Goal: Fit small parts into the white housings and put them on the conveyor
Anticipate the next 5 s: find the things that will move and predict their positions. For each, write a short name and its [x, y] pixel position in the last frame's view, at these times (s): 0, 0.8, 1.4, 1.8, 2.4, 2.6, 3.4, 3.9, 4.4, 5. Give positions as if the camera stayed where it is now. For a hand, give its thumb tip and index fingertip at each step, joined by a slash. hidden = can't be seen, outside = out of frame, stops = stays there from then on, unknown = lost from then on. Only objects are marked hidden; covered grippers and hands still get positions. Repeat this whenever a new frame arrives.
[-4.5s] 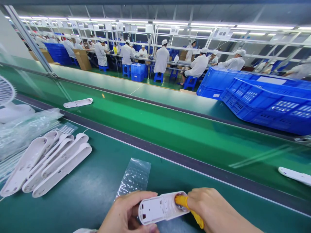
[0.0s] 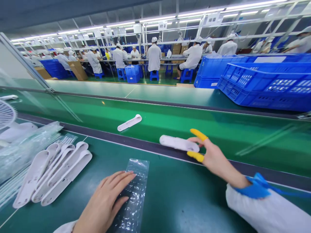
white plastic housing: [179, 144] [250, 150] [250, 150] [250, 150] [250, 150] [250, 150] [250, 150] [250, 150] [250, 150] hidden
white plastic housing: [130, 123] [138, 127] [146, 154] [137, 162] [137, 162] [137, 162] [137, 162] [137, 162] [137, 162] [148, 162]
clear plastic sheet of small parts: [134, 194] [141, 192] [140, 203] [137, 206] [139, 211] [133, 211] [134, 209] [133, 214] [140, 216] [109, 211]
left hand: [127, 193]/[135, 176] [130, 176]/[131, 165] [131, 183]/[130, 178] [134, 184]/[131, 171] [141, 196]/[136, 182] [139, 188]/[134, 187] [137, 187]/[134, 193] [138, 190]/[136, 198] [126, 198]/[125, 182] [140, 168]/[149, 152]
right hand: [190, 151]/[188, 138] [143, 125]/[143, 120] [155, 154]/[155, 152] [154, 188]/[146, 176] [147, 191]/[144, 186] [156, 199]/[149, 199] [156, 203]/[151, 203] [156, 204]/[150, 209] [168, 192]/[159, 198] [171, 172]/[162, 175]

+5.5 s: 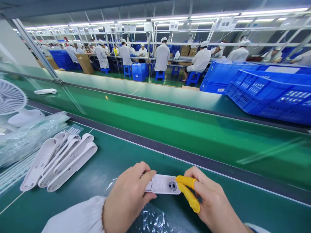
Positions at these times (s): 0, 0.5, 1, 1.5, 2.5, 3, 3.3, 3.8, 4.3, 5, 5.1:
white plastic housing: [160, 184] [163, 199] [166, 204] [167, 207] [162, 199] [163, 203] [162, 199] [185, 135] [279, 165] stops
clear plastic sheet of small parts: [148, 217] [148, 217] [148, 217] [148, 217] [148, 217] [148, 217] [148, 217] [148, 217] [150, 220] [152, 225] [152, 225]
left hand: [146, 192]/[157, 174] [150, 205]/[162, 188] [151, 210]/[163, 194] [154, 214]/[164, 196] [148, 200]/[156, 189] [154, 202]/[157, 191] [155, 203]/[154, 178] [134, 206]/[146, 192] [142, 198]/[146, 203] [149, 199]/[154, 205] [150, 199]/[155, 206]
right hand: [187, 186]/[180, 192] [186, 199]/[183, 207] [196, 208]/[187, 213] [191, 209]/[194, 220] [208, 193]/[206, 208] [183, 208]/[172, 177] [175, 198]/[168, 183] [191, 138]/[191, 130] [158, 199]/[155, 206] [163, 202]/[159, 208] [163, 203]/[160, 209]

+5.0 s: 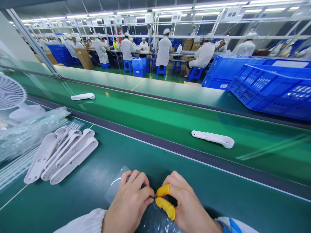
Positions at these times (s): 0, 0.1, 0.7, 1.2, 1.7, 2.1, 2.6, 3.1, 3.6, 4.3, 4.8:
white plastic housing: [75, 161] [75, 161] [75, 161] [75, 161] [75, 161] [90, 157] [157, 192] [158, 196] [157, 197] [157, 202] [186, 130]
left hand: [150, 192]/[155, 199] [151, 192]/[155, 199] [151, 192]/[157, 202] [144, 196]/[154, 198] [121, 173]/[124, 169] [86, 160]/[87, 165] [149, 187]/[149, 192] [149, 191]/[150, 195] [148, 193]/[149, 197] [149, 197]/[145, 203] [143, 187]/[146, 185]
right hand: [163, 195]/[159, 201] [163, 196]/[161, 202] [164, 198]/[163, 206] [169, 194]/[166, 200] [170, 189]/[168, 195] [169, 184]/[171, 192] [184, 186]/[188, 199] [191, 198]/[183, 205] [196, 191]/[194, 206] [182, 200]/[173, 179] [197, 136]/[196, 130]

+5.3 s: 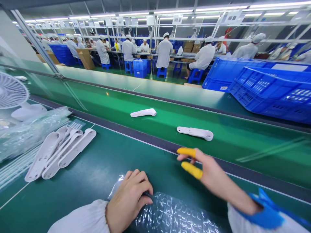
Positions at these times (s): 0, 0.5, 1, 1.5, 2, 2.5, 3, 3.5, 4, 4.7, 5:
white plastic housing: [143, 113] [143, 113] [143, 113] [143, 113] [143, 113] [183, 123] [175, 140] [158, 190] [162, 199] stops
clear plastic sheet of small parts: [163, 214] [160, 216] [162, 215] [159, 220] [162, 219] [156, 221] stops
left hand: [150, 195]/[152, 196] [154, 200]/[161, 194] [159, 199]/[161, 205] [156, 197]/[162, 207] [156, 198]/[163, 208] [158, 208]/[165, 204] [154, 174]/[158, 170] [156, 190]/[156, 182] [157, 198]/[162, 192] [159, 202]/[164, 198] [158, 199]/[160, 195]
right hand: [185, 160]/[180, 152] [164, 193]/[163, 187] [169, 192]/[165, 185] [174, 207]/[170, 212] [177, 207]/[173, 212] [179, 135]/[178, 135] [173, 160]/[168, 162] [186, 180]/[181, 189] [190, 197]/[189, 207] [202, 199]/[193, 207] [208, 197]/[211, 214]

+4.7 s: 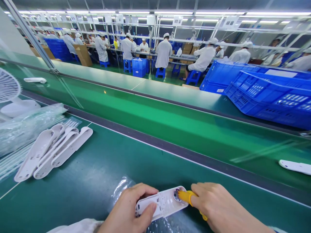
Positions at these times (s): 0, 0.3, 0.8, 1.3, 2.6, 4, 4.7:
white plastic housing: [162, 203] [161, 201] [157, 198] [159, 204] [194, 132] stops
clear plastic sheet of small parts: [155, 225] [155, 225] [155, 225] [155, 225] [164, 220] [166, 223] [131, 215]
left hand: [157, 203]/[162, 198] [156, 200]/[158, 195] [153, 194]/[153, 193] [148, 203]/[156, 197] [158, 202]/[161, 204] [160, 208]/[165, 212] [132, 182]/[134, 177]
right hand: [198, 199]/[189, 207] [205, 197]/[208, 214] [198, 187]/[195, 199] [187, 208]/[174, 180] [170, 179]/[170, 183] [165, 213]/[169, 216] [171, 189]/[175, 189]

